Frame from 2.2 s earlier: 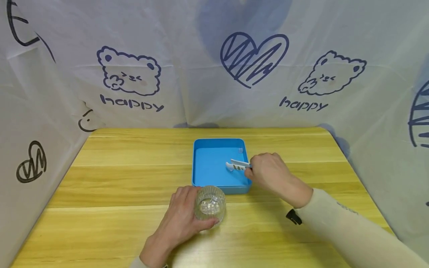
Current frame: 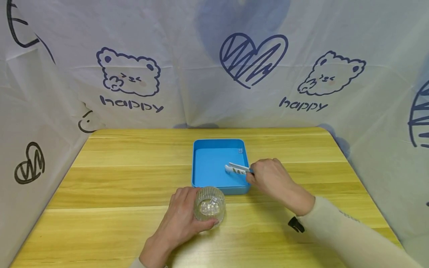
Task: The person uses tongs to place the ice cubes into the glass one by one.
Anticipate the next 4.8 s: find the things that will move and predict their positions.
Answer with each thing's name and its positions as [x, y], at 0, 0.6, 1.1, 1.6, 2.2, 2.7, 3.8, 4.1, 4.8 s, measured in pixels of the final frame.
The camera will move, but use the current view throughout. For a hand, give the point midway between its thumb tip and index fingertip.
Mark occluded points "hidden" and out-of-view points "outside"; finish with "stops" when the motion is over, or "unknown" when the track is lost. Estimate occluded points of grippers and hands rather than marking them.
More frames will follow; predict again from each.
white-tipped tongs: [242, 170] [244, 171] [245, 174] [238, 190] [232, 200] [228, 204] [227, 205] [228, 201] [240, 176]
clear ice cube: [229, 166] [228, 165] [227, 166] [215, 180] [208, 192] [204, 197] hidden hidden hidden
right hand: [252, 174] [254, 176] [252, 179] [247, 194] [240, 202] [236, 207] [235, 207] [237, 203] [247, 179]

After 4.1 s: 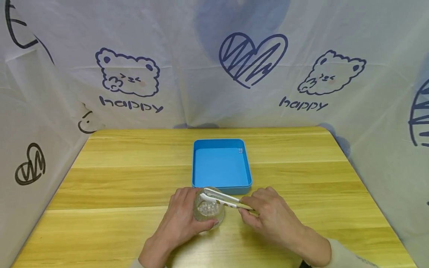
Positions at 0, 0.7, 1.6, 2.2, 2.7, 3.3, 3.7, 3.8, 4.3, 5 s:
white-tipped tongs: [229, 201] [240, 176] [251, 151] [244, 149] [241, 151] [240, 149] [241, 147] [242, 148] [238, 155] [240, 157]
right hand: [237, 203] [247, 180] [257, 156] [249, 156] [244, 158] [243, 156] [247, 156] [246, 155] [242, 158] [244, 160]

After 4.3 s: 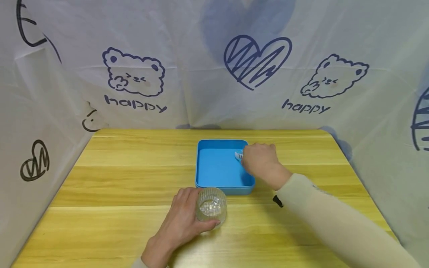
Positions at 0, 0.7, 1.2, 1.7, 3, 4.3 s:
white-tipped tongs: [241, 156] [242, 158] [248, 160] [249, 167] [249, 171] [237, 195]
clear ice cube: [239, 156] [241, 158] [239, 167] [239, 167] [237, 164] [212, 185]
right hand: [244, 159] [247, 162] [253, 165] [259, 173] [259, 177] [246, 197]

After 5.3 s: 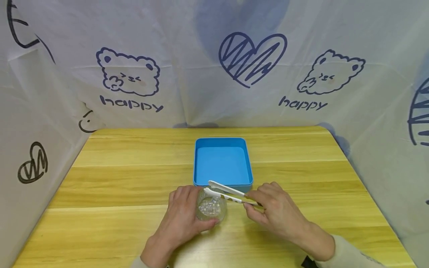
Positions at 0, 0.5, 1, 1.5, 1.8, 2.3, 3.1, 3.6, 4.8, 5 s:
ribbed clear glass: [211, 205] [210, 205] [210, 205] [210, 206] [210, 206] [209, 206] [203, 209] [185, 204] [166, 180] [167, 174]
white-tipped tongs: [234, 195] [237, 193] [246, 182] [281, 159] [289, 162] [289, 161] [289, 163] stops
left hand: [209, 202] [209, 202] [208, 202] [208, 202] [208, 203] [208, 203] [201, 205] [183, 201] [166, 175] [166, 170]
right hand: [242, 198] [245, 196] [254, 188] [282, 166] [291, 166] [291, 168] [293, 174] [293, 175] [284, 171] [278, 169]

